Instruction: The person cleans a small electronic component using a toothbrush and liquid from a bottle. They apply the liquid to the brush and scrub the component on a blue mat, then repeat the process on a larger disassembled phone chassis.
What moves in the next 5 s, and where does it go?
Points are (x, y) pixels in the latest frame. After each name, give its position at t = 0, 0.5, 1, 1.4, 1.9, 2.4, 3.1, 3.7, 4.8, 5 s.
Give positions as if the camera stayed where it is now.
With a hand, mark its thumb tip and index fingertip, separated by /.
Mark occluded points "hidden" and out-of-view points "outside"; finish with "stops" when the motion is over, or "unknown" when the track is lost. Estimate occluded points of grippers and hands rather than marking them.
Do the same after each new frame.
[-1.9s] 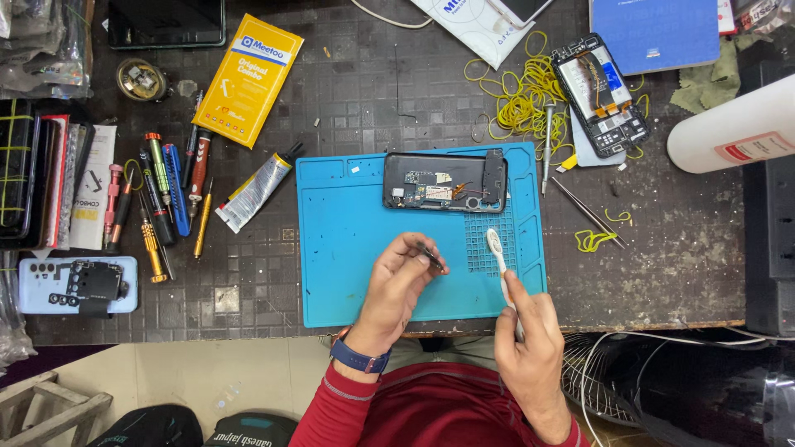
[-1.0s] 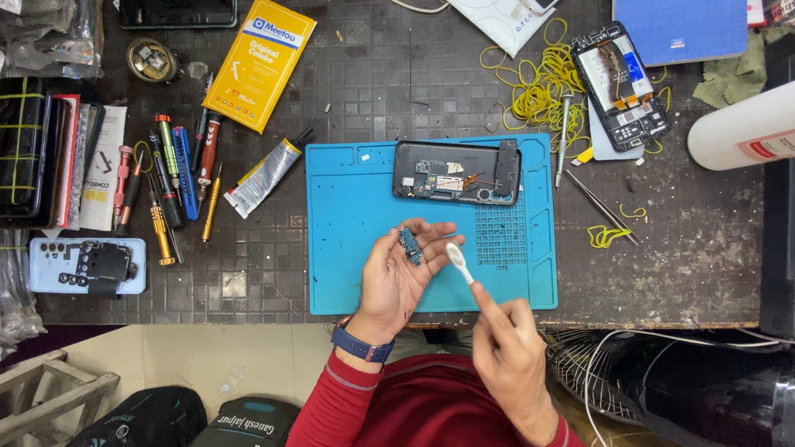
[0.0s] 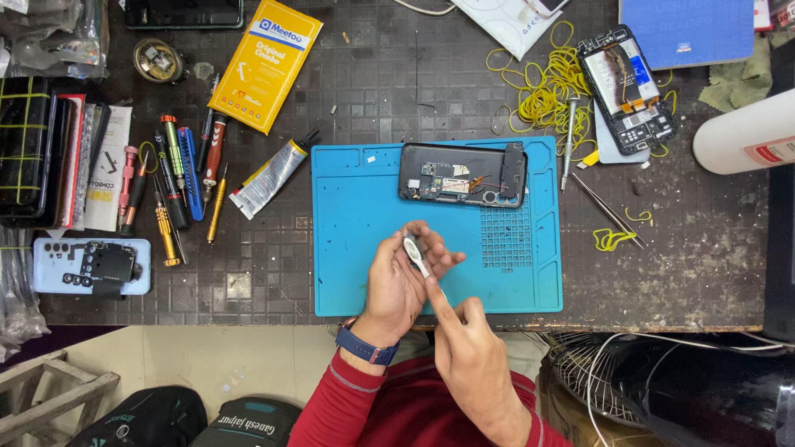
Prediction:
white and orange toothbrush: (426, 273) (424, 283) (496, 284) (499, 282) (454, 280) (438, 278) (577, 256) (615, 238) (594, 239) (593, 240)
small blue circuit board: (411, 251) (416, 251) (415, 249) (419, 250) (436, 248) hidden hidden (414, 255) hidden hidden
left hand: (399, 231)/(425, 235) (397, 227)/(419, 242) (402, 231)/(425, 233) (399, 232)/(429, 239) (396, 244)/(458, 218) (398, 237)/(448, 234) (386, 231)/(387, 277) (401, 238)/(415, 264) (357, 155)/(349, 131) (357, 150)/(345, 129)
right hand: (443, 326)/(432, 282) (446, 334)/(434, 289) (509, 333)/(506, 290) (512, 330)/(509, 287) (469, 323)/(461, 284) (459, 321)/(446, 282) (570, 286)/(584, 259) (597, 270)/(613, 248) (595, 271)/(597, 245) (594, 272)/(597, 245)

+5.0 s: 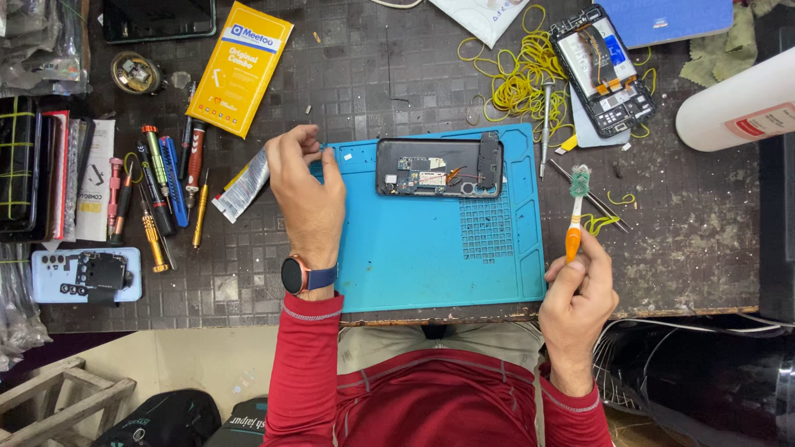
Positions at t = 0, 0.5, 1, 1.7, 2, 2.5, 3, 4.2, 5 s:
white and orange toothbrush: (575, 226) (574, 226) (572, 227) (571, 229) (570, 227) (584, 229) (646, 83) (492, 293) (506, 323)
black phone chassis with orange flex cable: (601, 71) (601, 71) (601, 71) (601, 71) (601, 71) (601, 71) (600, 74) (439, 292) (425, 308)
left hand: (329, 149)/(314, 129) (389, 178)/(389, 162) (391, 184)/(386, 174) (386, 175)/(385, 162) (384, 171)/(383, 165) (391, 177)/(392, 165) (391, 177)/(392, 165) (470, 307)/(477, 235) (449, 326)/(476, 273)
right hand: (578, 259)/(580, 231) (576, 258)/(578, 231) (575, 259)/(577, 231) (575, 259)/(577, 232) (574, 258)/(576, 231) (571, 258)/(574, 248) (601, 123)/(656, 96) (447, 325)/(496, 266) (517, 327)/(511, 312)

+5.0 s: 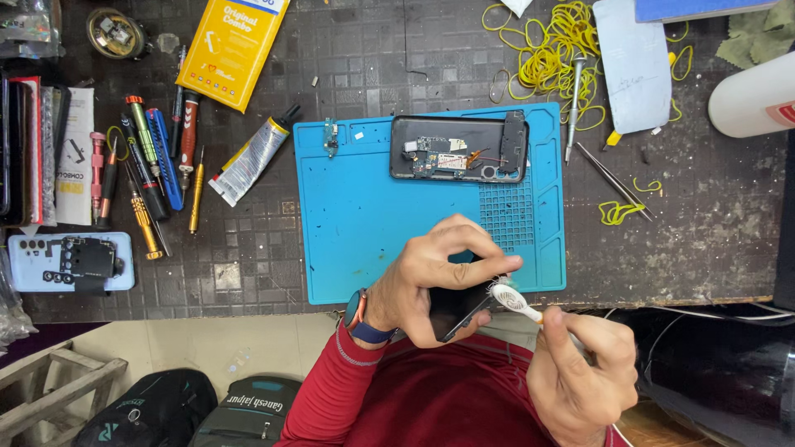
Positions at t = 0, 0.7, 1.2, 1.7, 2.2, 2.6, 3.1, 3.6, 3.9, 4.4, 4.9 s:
white and orange toothbrush: (537, 317) (540, 316) (560, 338) (541, 265) (493, 259) (490, 276) (486, 288) (497, 291) (495, 293) (498, 297) (500, 304)
black phone chassis with orange flex cable: (462, 308) (470, 309) (477, 311) (472, 290) (481, 276) (495, 294) (469, 301) (482, 308) (480, 310) (484, 313) (487, 322)
large white bottle with red label: (758, 99) (758, 99) (758, 99) (758, 99) (758, 99) (758, 99) (758, 99) (758, 99) (794, 84) (728, 163) (708, 172)
small white bottle cap: hidden hidden hidden hidden hidden hidden (787, 180) (655, 166) stops
left hand: (480, 322)/(516, 269) (474, 323)/(519, 267) (466, 339)/(519, 275) (478, 305)/(501, 264) (478, 298)/(509, 265) (477, 316)/(511, 289) (450, 310)/(480, 268) (490, 310)/(505, 262) (492, 308)/(507, 245) (497, 320)/(511, 256) (499, 330)/(512, 255)
right hand: (545, 319)/(547, 308) (542, 327)/(541, 311) (548, 336)/(566, 318) (540, 305)/(555, 280) (712, 202)/(748, 178) (764, 137)/outside (748, 193)/(791, 169) (719, 186)/(791, 165) (768, 99)/outside (664, 185)/(706, 165) (640, 201)/(619, 207)

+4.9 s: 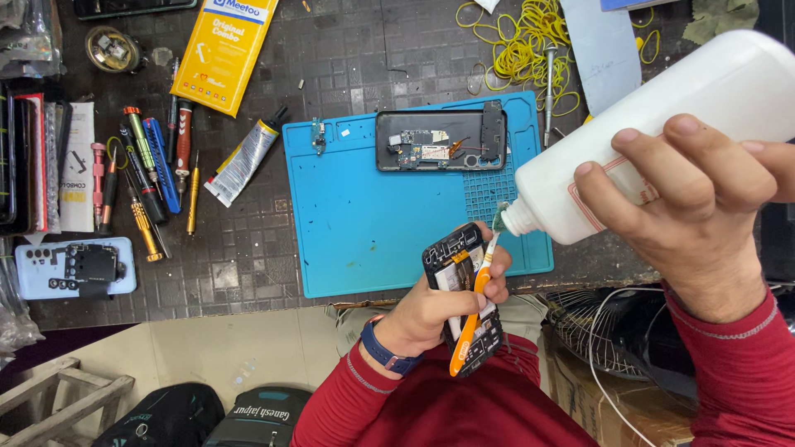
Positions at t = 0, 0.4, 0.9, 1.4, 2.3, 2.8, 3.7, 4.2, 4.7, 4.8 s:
white and orange toothbrush: (481, 286) (480, 288) (478, 291) (480, 290) (482, 284) (477, 276) (471, 269) (486, 275) (474, 227) (471, 220)
black phone chassis with orange flex cable: (463, 298) (463, 298) (462, 300) (464, 298) (466, 294) (461, 287) (457, 282) (470, 286) (443, 229) (440, 222)
large white bottle with red label: (658, 139) (651, 139) (638, 145) (639, 146) (632, 154) (752, 129) (791, 127) stops
small white bottle cap: (630, 148) (630, 148) (630, 148) (630, 148) (630, 148) (630, 148) (657, 145) hidden hidden hidden
left hand: (481, 310)/(490, 237) (480, 311)/(491, 243) (480, 311)/(491, 244) (480, 311)/(493, 241) (482, 306)/(493, 238) (479, 298)/(486, 228) (473, 294)/(476, 225) (484, 299)/(493, 232) (469, 255)/(480, 200) (468, 245)/(479, 190)
right hand: (606, 177)/(583, 181) (610, 174)/(590, 173) (628, 174)/(595, 179) (635, 172)/(597, 177) (617, 177)/(634, 166) (733, 151)/(741, 126) (661, 159)/(671, 141) unknown

